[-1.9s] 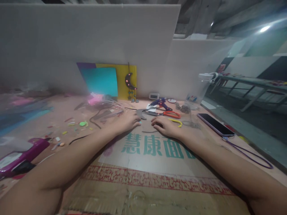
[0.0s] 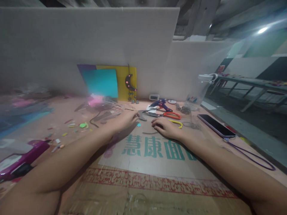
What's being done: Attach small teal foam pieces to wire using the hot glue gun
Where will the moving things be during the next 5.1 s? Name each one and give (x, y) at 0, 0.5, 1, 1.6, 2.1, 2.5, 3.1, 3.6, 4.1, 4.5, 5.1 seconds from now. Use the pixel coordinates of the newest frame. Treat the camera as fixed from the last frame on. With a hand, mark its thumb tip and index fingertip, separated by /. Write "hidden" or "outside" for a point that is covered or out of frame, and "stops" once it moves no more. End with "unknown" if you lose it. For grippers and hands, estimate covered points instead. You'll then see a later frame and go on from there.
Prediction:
small teal foam flower: (139, 125) (139, 125) hidden hidden (144, 119) (145, 121) (147, 122) (149, 123) (147, 121) (147, 123) (151, 126)
left hand: (137, 117)/(139, 118) (136, 121)/(139, 120) (139, 126)/(142, 126) (140, 125)/(141, 124) (144, 121)/(146, 118) (145, 119)/(145, 122) (144, 122)/(143, 122) (146, 126)/(146, 127) (146, 123)/(147, 122) (145, 124)/(147, 123) (148, 125)/(149, 125)

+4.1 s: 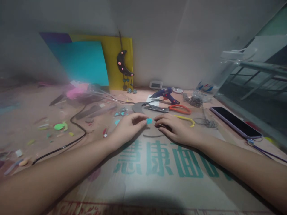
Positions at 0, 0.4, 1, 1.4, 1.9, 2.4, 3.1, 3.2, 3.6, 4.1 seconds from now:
small teal foam flower: (150, 121) (150, 123) (156, 129) (155, 129) (152, 125) stops
left hand: (148, 122)/(149, 121) (147, 124)/(149, 122) (151, 126)/(152, 125) (152, 129)/(150, 132) (149, 124)/(148, 128) stops
right hand: (160, 128)/(155, 127) (160, 125)/(158, 123) (162, 133)/(160, 135) (161, 134)/(158, 133) (156, 143)/(154, 133) (160, 128)/(157, 130) (160, 126)/(157, 123) (160, 125)/(158, 121) (180, 99)/(179, 94) unknown

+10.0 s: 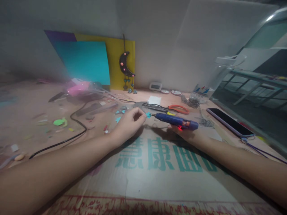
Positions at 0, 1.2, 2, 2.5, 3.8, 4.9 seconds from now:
blue hot glue gun: (176, 121) (176, 121) (175, 122) (175, 123) (175, 122) (182, 121)

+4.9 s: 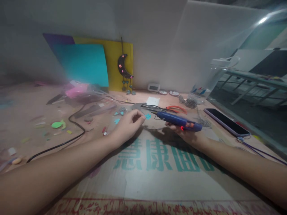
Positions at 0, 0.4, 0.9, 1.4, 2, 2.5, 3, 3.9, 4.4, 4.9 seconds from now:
small teal foam flower: (148, 116) (148, 118) (149, 118) (149, 119) (145, 113) (147, 116) (150, 120) (149, 128) hidden hidden
thin gray-brown wire: (158, 128) (158, 128) (158, 128) (158, 128) (156, 127) (154, 125) (156, 122) (157, 120) (155, 124) (154, 127)
blue hot glue gun: (178, 121) (189, 93) (165, 93) (163, 95) stops
left hand: (145, 116)/(144, 120) (146, 117)/(144, 121) (146, 118)/(145, 122) (146, 118)/(145, 122) (143, 114)/(142, 119) (145, 116)/(143, 120) (147, 119)/(145, 123) (145, 125)/(144, 127) (152, 126)/(155, 124) (154, 129)/(150, 130)
right hand: (168, 125)/(168, 124) (181, 96)/(175, 104) (164, 95)/(165, 95) (163, 99)/(165, 98) (153, 136)/(150, 125) (159, 124)/(156, 124) (157, 120)/(159, 123) (159, 119)/(159, 120) (157, 123)/(156, 125) (156, 125)/(153, 124)

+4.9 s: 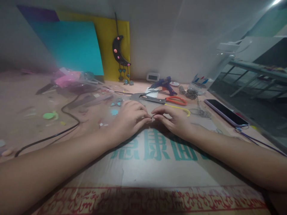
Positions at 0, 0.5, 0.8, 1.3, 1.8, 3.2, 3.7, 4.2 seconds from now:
right hand: (155, 115)/(152, 115) (154, 116)/(153, 118) (150, 125)/(148, 112) (152, 121)/(152, 122) (153, 116)/(153, 117) (150, 123)/(149, 118) (152, 120)/(153, 121) (149, 127)/(147, 117)

